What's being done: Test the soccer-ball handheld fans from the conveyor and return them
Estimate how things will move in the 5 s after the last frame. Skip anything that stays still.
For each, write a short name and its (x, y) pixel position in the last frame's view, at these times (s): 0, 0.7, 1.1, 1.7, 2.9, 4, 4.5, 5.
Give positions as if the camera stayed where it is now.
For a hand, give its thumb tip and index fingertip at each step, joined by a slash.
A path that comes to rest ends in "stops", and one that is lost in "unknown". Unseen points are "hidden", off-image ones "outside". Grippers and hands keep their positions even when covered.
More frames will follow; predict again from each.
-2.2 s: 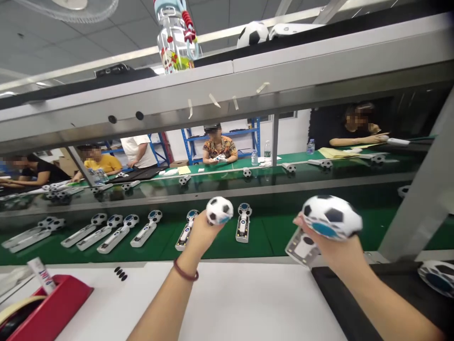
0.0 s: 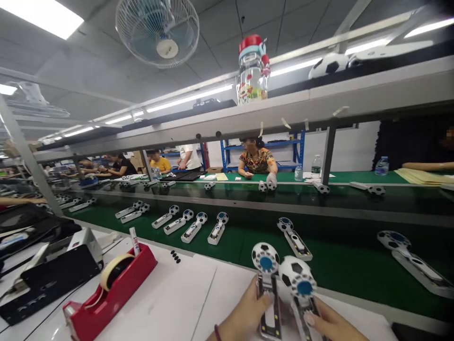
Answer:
soccer-ball handheld fan: (267, 289) (273, 282) (274, 283) (275, 282) (275, 282) hidden hidden (365, 249)
soccer-ball handheld fan: (302, 298) (304, 293) (302, 294) (302, 295) (316, 284) hidden hidden outside
left hand: (272, 290)/(272, 276) (280, 297)/(272, 279) (282, 302)/(275, 279) stops
right hand: (302, 307)/(288, 295) (306, 308)/(297, 285) (302, 309)/(295, 285) (300, 307)/(292, 281) (317, 304)/(309, 275) unknown

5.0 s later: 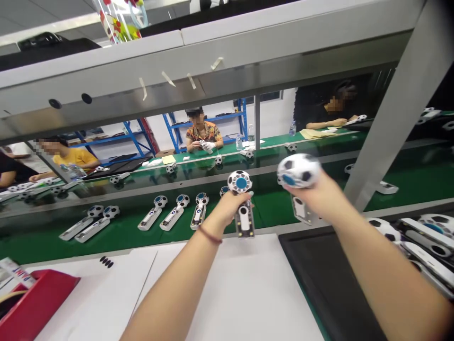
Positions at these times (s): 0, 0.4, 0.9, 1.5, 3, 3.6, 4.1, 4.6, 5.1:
soccer-ball handheld fan: (243, 202) (304, 180) stops
soccer-ball handheld fan: (300, 187) (276, 200) stops
soccer-ball handheld fan: (199, 210) (199, 210) (192, 211) (125, 265) (179, 252) (181, 253) (185, 253) (188, 253) (163, 256)
soccer-ball handheld fan: (225, 194) (225, 194) (215, 203) (164, 245) (207, 247) (209, 247) (214, 248) (213, 246) (211, 242)
left hand: (249, 194)/(247, 193) (214, 198)/(210, 194) (218, 210)/(218, 214) (180, 231)/(199, 242) (203, 267)/(203, 253) (202, 265)/(202, 252) (203, 271)/(202, 252) (203, 270)/(202, 252) (187, 278)/(193, 254)
right hand: (290, 185)/(295, 169) (259, 185)/(262, 175) (225, 203)/(235, 200) (226, 208)/(219, 221) (222, 261)/(225, 248) (222, 260)/(226, 246) (225, 267)/(226, 245) (223, 267)/(225, 245) (232, 268)/(228, 245)

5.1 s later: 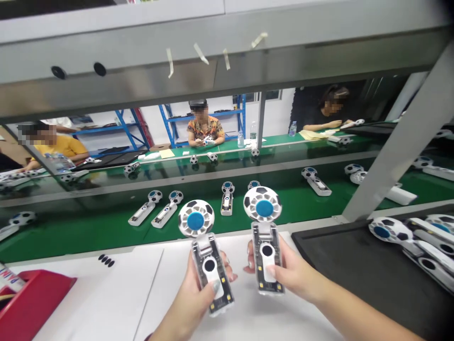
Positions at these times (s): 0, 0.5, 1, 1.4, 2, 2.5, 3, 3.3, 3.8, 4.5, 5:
soccer-ball handheld fan: (206, 256) (197, 221) (190, 196) (229, 183) (234, 194) stops
soccer-ball handheld fan: (266, 240) (325, 205) (381, 172) (308, 178) (320, 186) stops
soccer-ball handheld fan: (227, 198) (227, 198) (227, 198) (227, 198) (262, 191) (231, 277) (218, 256) (221, 253) stops
soccer-ball handheld fan: (254, 187) (254, 187) (254, 187) (254, 187) (290, 180) (274, 249) (253, 242) (255, 235) stops

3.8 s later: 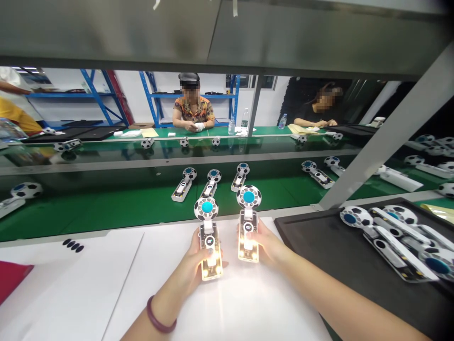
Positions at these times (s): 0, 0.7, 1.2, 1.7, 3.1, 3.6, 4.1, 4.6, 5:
soccer-ball handheld fan: (209, 238) (210, 239) (210, 238) (212, 239) hidden (199, 166) (241, 178) stops
soccer-ball handheld fan: (248, 224) (249, 224) (247, 223) (250, 224) hidden (310, 172) (315, 175) stops
soccer-ball handheld fan: (184, 184) (184, 184) (184, 184) (184, 184) (184, 184) (184, 184) (184, 184) (263, 176) (231, 217)
soccer-ball handheld fan: (211, 183) (211, 183) (211, 183) (211, 183) (211, 183) (211, 183) (268, 179) (278, 170) (272, 204)
right hand: (245, 236)/(245, 221) (245, 235)/(245, 220) (247, 238)/(244, 220) (247, 239)/(246, 212) unknown

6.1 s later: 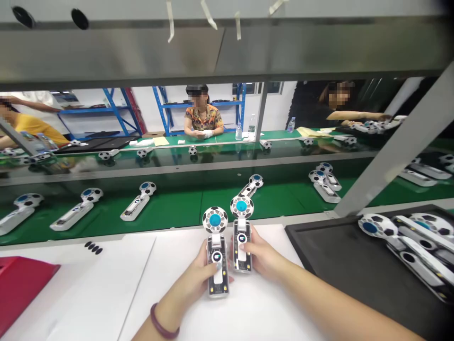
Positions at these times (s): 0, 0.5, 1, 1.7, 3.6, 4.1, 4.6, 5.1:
soccer-ball handheld fan: (216, 251) (215, 248) (217, 249) (217, 248) hidden hidden (255, 217) (227, 188)
soccer-ball handheld fan: (242, 233) (242, 234) (243, 235) (244, 236) hidden hidden (334, 214) (284, 182)

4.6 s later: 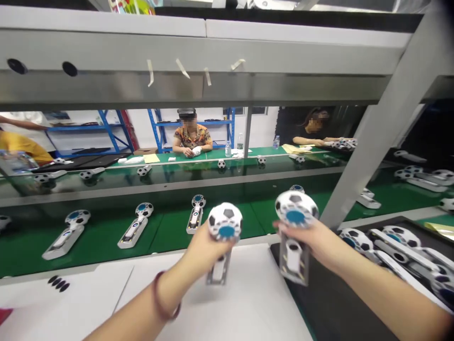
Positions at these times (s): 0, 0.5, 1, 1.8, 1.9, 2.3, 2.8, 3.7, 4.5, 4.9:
soccer-ball handheld fan: (222, 242) (204, 210) (231, 213) stops
soccer-ball handheld fan: (295, 235) (260, 201) (264, 212) stops
soccer-ball handheld fan: (196, 214) (196, 214) (204, 213) (199, 280) (198, 282) (202, 258) (205, 246) (207, 244) stops
soccer-ball handheld fan: (135, 225) (135, 225) (147, 225) (143, 308) (144, 310) (171, 268) (174, 264) (178, 263) stops
left hand: (236, 226)/(230, 217) (209, 200)/(209, 196) (160, 226)/(157, 232) (161, 239)/(183, 256) (158, 241)/(180, 261) (183, 265)/(188, 251) (189, 273)/(189, 255) (192, 271)/(190, 257) stops
right hand: (273, 213)/(272, 207) (252, 198)/(255, 186) (200, 221)/(214, 203) (221, 221)/(207, 243) (223, 231)/(210, 246) (205, 264)/(208, 249) (210, 254)/(213, 242) stops

